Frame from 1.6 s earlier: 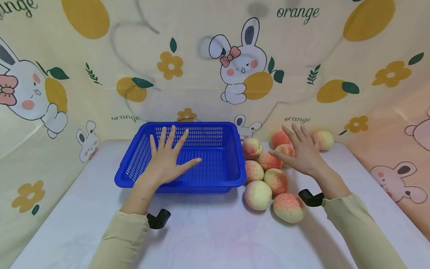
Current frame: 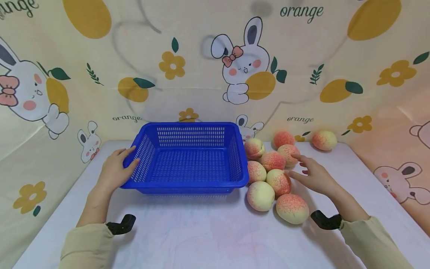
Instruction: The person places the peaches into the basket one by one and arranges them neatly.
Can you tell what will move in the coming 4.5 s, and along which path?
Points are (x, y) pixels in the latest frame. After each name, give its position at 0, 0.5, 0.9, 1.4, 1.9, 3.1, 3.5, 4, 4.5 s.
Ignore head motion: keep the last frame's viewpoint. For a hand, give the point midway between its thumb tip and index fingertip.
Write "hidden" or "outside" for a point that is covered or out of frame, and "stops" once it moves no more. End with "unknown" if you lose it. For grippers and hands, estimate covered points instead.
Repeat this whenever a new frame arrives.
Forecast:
yellow and red peach: (278, 182) (278, 182) (278, 182) (279, 182) (285, 172) (264, 149) (247, 139) (231, 133) (217, 132)
right hand: (293, 164) (288, 167) (283, 174) (283, 176) (291, 165) (272, 142) (254, 132) (238, 126) (223, 127)

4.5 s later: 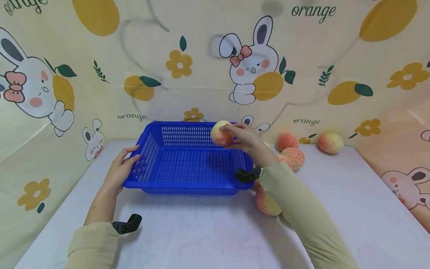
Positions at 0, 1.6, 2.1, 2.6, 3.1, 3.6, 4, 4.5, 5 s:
yellow and red peach: (222, 133) (217, 147) stops
right hand: (229, 128) (220, 140) unknown

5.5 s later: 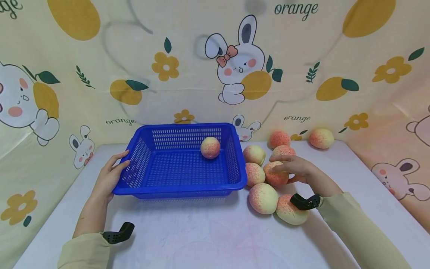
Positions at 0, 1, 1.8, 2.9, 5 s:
yellow and red peach: (276, 173) (279, 155) (260, 140) (223, 136) (212, 163)
right hand: (274, 165) (282, 145) (261, 128) (227, 127) (215, 153)

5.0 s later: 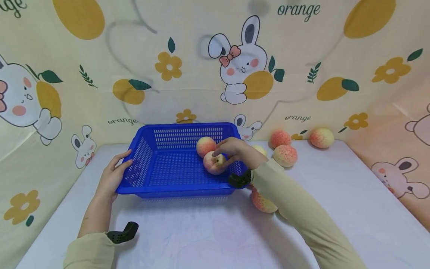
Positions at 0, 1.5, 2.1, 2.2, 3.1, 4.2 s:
yellow and red peach: (215, 162) (205, 171) stops
pink speckled peach: (256, 174) (256, 174) (256, 174) (256, 174) (258, 173) (261, 161)
right hand: (217, 153) (247, 146) (254, 152) (255, 153) (256, 168) (264, 154)

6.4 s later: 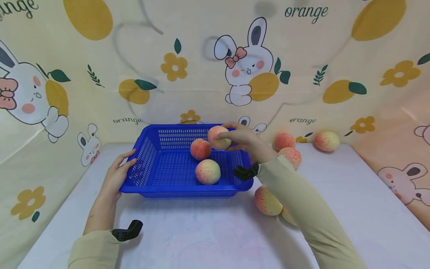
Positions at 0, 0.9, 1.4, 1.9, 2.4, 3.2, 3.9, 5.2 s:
pink speckled peach: (220, 137) (216, 147) (216, 150) (217, 155) stops
right hand: (222, 132) (220, 143) (221, 146) (221, 145) (227, 141) (254, 137) (263, 143) (262, 148)

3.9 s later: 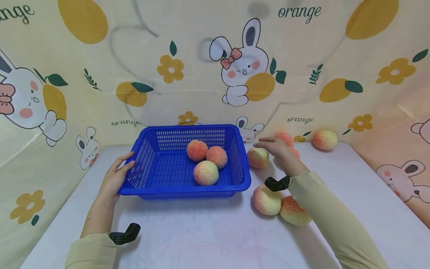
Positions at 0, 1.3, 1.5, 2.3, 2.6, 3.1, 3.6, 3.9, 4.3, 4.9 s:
pale yellow blushed peach: (258, 158) (258, 154) (260, 149) (246, 134) (237, 137) (227, 142) (222, 153) (220, 158) (219, 162) (220, 175)
right hand: (261, 143) (260, 147) (262, 141) (250, 126) (241, 128) (231, 136) (223, 147) (221, 152) (219, 157) (221, 161)

